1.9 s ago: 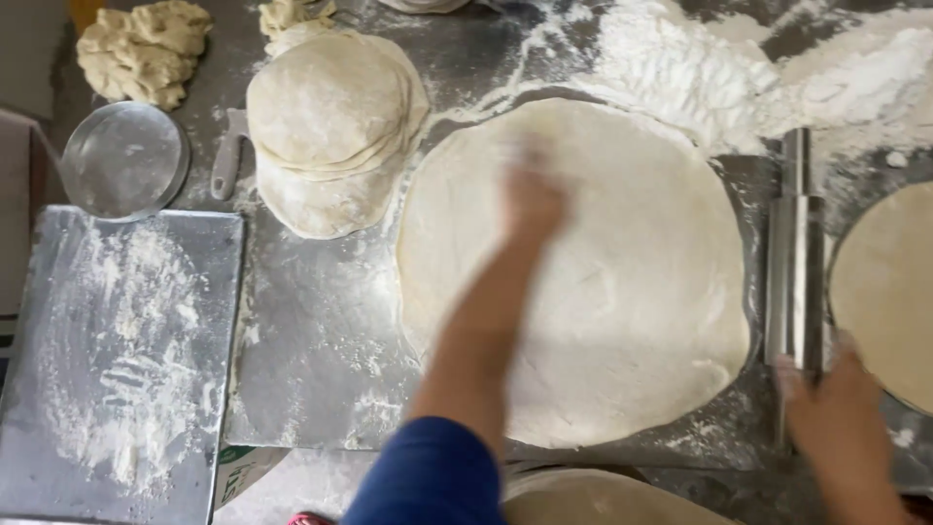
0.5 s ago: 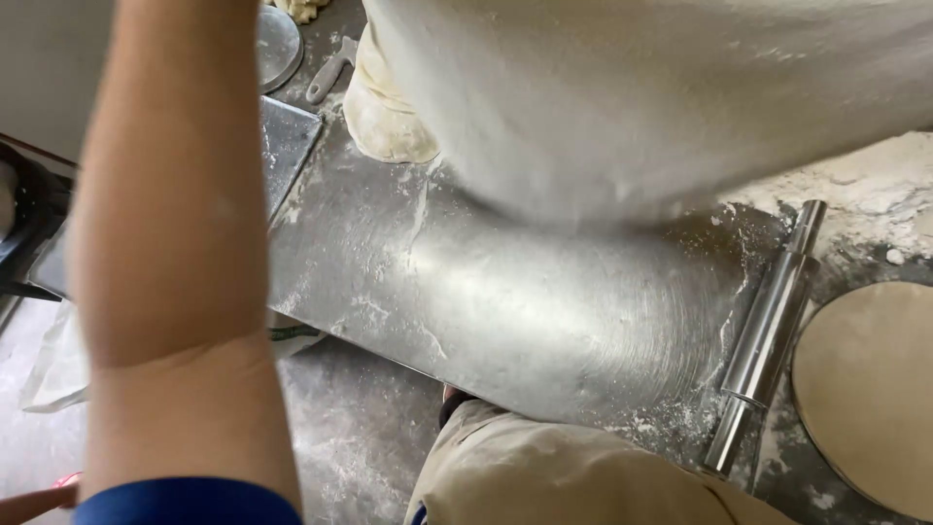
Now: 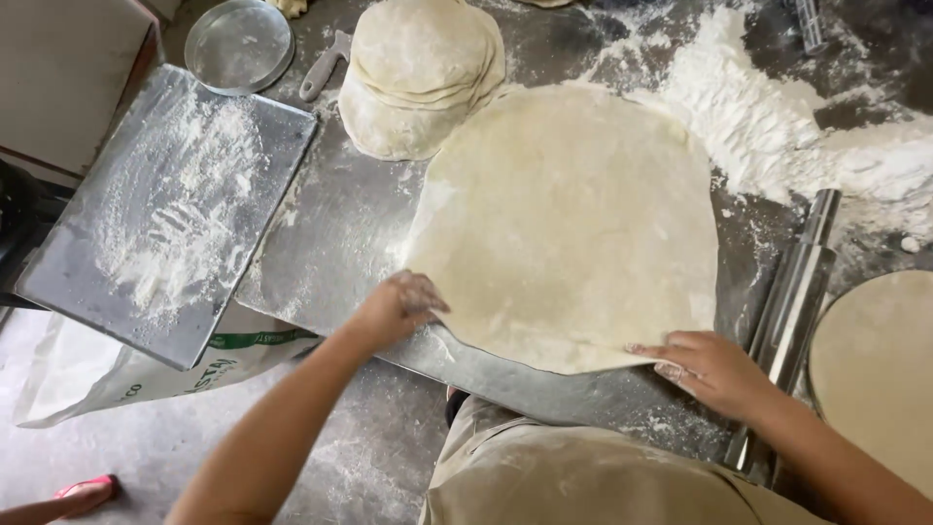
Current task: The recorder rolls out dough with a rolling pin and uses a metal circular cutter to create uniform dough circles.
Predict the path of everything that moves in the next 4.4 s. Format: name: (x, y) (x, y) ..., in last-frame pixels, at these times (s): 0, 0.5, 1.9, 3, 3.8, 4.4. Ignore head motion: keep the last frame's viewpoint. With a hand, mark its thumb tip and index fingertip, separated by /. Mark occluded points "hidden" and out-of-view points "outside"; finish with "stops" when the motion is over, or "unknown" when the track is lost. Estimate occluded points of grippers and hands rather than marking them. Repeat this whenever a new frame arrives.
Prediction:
large rolled dough sheet: (569, 230) (542, 265) stops
round metal pan used as a cutting template: (239, 47) (239, 47) (234, 78) (463, 220) (493, 314) (480, 299)
wheel cutter with gray handle: (329, 61) (329, 61) (329, 61) (612, 218) (579, 249) (541, 226)
left hand: (432, 319)/(443, 312) (465, 293)/(463, 280) (266, 131)/(250, 89) (362, 190)/(380, 180) (344, 320)/(350, 292) (307, 337)/(301, 314)
right hand: (658, 364)/(629, 342) (649, 328)/(635, 300) (468, 310)/(467, 261) (545, 242)/(553, 244) (539, 305)/(553, 299) (515, 282)/(527, 272)

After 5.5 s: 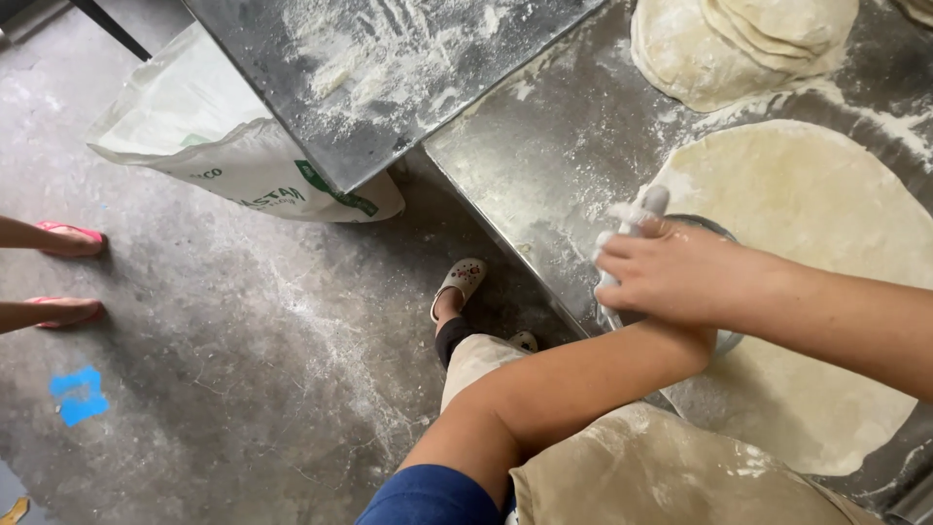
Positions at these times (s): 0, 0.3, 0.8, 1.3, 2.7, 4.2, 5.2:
round metal pan used as a cutting template: (685, 284) (675, 283) (696, 284) (727, 268) (724, 305) (807, 214) (796, 203)
wheel cutter with gray handle: (630, 233) (639, 194) (820, 287) (810, 311) (707, 370) (806, 274) (792, 103)
left hand: (689, 326)/(688, 268) (697, 330)/(695, 266) (687, 316)/(692, 269) (640, 267)/(712, 287) (629, 304)/(703, 314) (601, 213)/(624, 180) (747, 263)/(754, 231)
right hand: (633, 294)/(621, 290) (644, 238)/(618, 234) (815, 284)/(832, 287) (837, 321)/(836, 306) (689, 380)/(733, 379) (791, 286)/(829, 270) (798, 148)/(751, 139)

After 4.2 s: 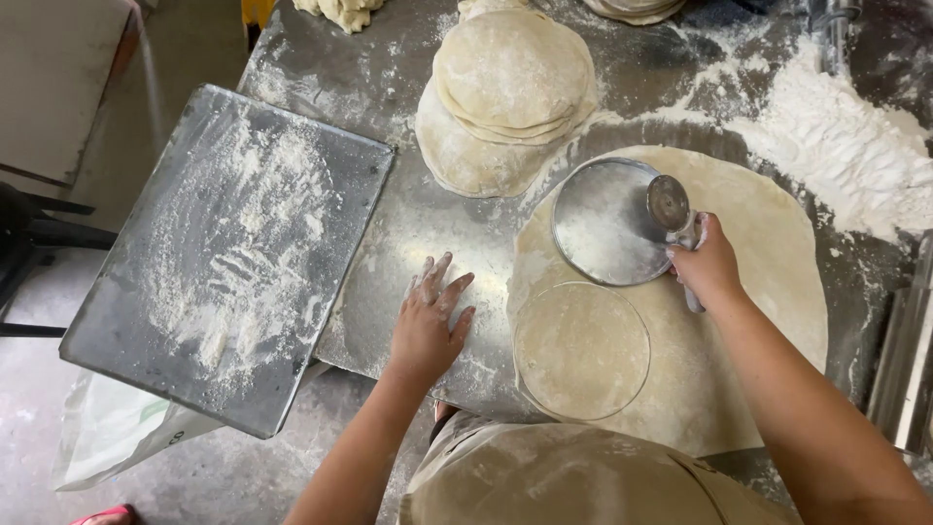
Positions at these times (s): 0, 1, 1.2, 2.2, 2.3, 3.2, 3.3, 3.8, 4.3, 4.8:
round metal pan used as a cutting template: (618, 222) (613, 208) (605, 200) (605, 185) (605, 179) (598, 194) (601, 191) (761, 242) (813, 255) (839, 263)
wheel cutter with gray handle: (678, 230) (553, 144) (542, 178) (720, 198) (719, 223) (677, 241) (661, 232) (814, 259) (844, 256) outside
left hand: (469, 312)/(469, 277) (632, 244)/(623, 213) (637, 240)/(626, 204) (605, 203)/(604, 201) (614, 200)/(629, 174) (606, 215)/(609, 204) (586, 220)/(609, 211) (531, 277)/(538, 248) (631, 339)/(637, 308) (711, 353)/(719, 321)
right hand: (672, 249)/(692, 218) (578, 178)/(545, 184) (581, 227)/(539, 230) (749, 193)/(734, 186) (743, 216)/(738, 210) (646, 253)/(672, 244) (646, 245)/(677, 228) (797, 283)/(828, 257) (829, 277)/(851, 247) outside

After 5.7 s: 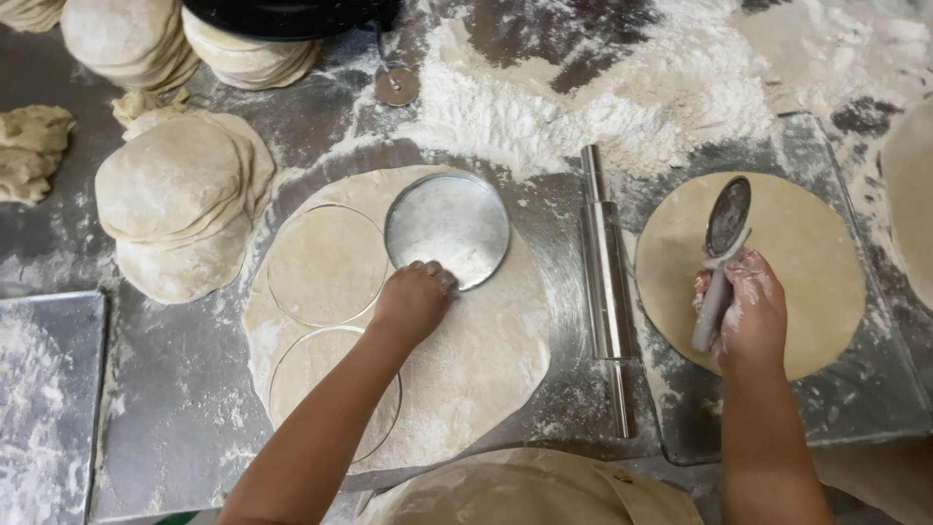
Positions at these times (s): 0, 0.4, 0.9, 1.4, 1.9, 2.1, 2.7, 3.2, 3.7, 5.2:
round metal pan used as a cutting template: (448, 232) (471, 235) (491, 231) (474, 221) (480, 232) (473, 236) (483, 257) (467, 245) (453, 237) (535, 141)
wheel cutter with gray handle: (722, 258) (471, 175) (380, 230) (544, 167) (552, 195) (566, 247) (495, 339) (427, 323) (512, 262) (581, 162)
left hand: (446, 291)/(445, 288) (505, 255)/(495, 237) (524, 239)/(492, 222) (511, 256)/(490, 207) (499, 222)/(498, 193) (492, 228)/(495, 202) (500, 245)/(505, 220) (483, 234)/(472, 234) (467, 248)/(480, 230) (492, 490)/(487, 436)
right hand: (735, 270)/(722, 251) (488, 196)/(447, 179) (413, 256)/(401, 261) (529, 156)/(536, 155) (561, 185)/(562, 186) (586, 239)/(595, 240) (484, 345)/(486, 346) (428, 343)/(435, 314) (506, 286)/(534, 259) (574, 183)/(586, 169)

